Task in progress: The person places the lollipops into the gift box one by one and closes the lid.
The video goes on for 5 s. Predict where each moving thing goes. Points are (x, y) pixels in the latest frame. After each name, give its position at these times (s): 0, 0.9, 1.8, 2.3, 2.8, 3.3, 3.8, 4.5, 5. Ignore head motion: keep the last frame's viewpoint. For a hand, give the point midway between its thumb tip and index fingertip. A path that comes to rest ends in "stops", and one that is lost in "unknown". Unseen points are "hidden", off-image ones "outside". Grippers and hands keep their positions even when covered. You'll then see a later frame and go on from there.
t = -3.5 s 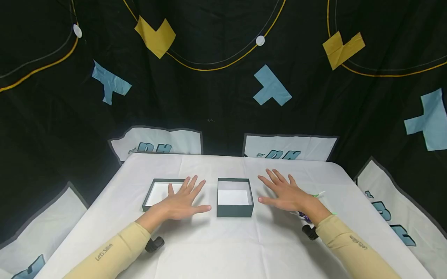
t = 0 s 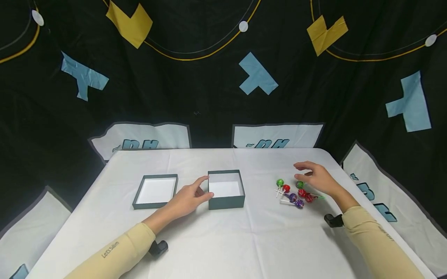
green lollipop: (300, 184) (300, 184) (300, 184) (302, 185) (302, 185) (299, 185) (298, 184) (292, 177) (283, 175)
right hand: (288, 170) (300, 175) (302, 181) (301, 184) (302, 185) (301, 185) (300, 186) (293, 178) (285, 175)

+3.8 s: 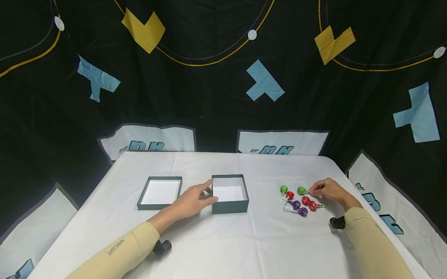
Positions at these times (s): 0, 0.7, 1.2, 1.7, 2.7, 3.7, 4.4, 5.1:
green lollipop: (302, 191) (297, 183) (288, 180) (280, 178) (258, 174) (232, 174) (221, 180) (219, 185)
right hand: (304, 192) (298, 184) (289, 181) (282, 178) (261, 175) (234, 174) (225, 179) (223, 182)

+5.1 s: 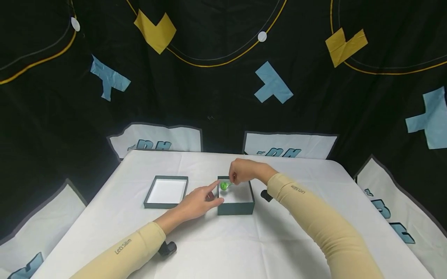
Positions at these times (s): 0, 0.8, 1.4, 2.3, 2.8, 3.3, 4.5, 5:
right hand: (229, 183) (228, 184) (227, 184) (228, 185) (224, 188) (220, 195) (224, 187) (224, 187)

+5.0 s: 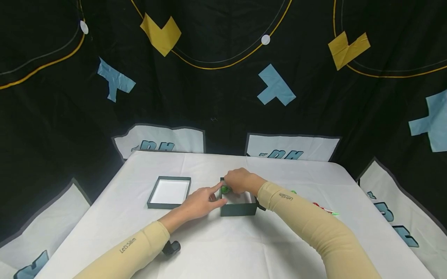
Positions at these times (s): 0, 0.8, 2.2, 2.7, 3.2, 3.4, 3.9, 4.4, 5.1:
right hand: (227, 188) (229, 188) (256, 189) (271, 191) (286, 195) (291, 195) (303, 199) (311, 203) (316, 209)

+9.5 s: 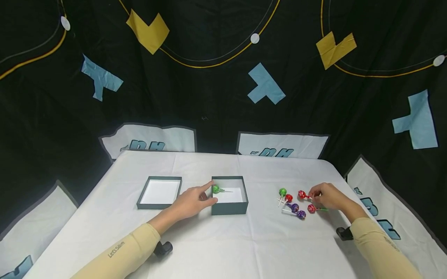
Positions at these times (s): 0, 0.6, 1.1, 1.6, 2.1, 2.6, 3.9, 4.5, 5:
red lollipop: (302, 195) (298, 189) (294, 186) (288, 182) (283, 179) (274, 175) (250, 175) (235, 176) (226, 178)
right hand: (304, 198) (299, 193) (295, 188) (290, 185) (283, 182) (275, 179) (252, 178) (238, 177) (231, 178)

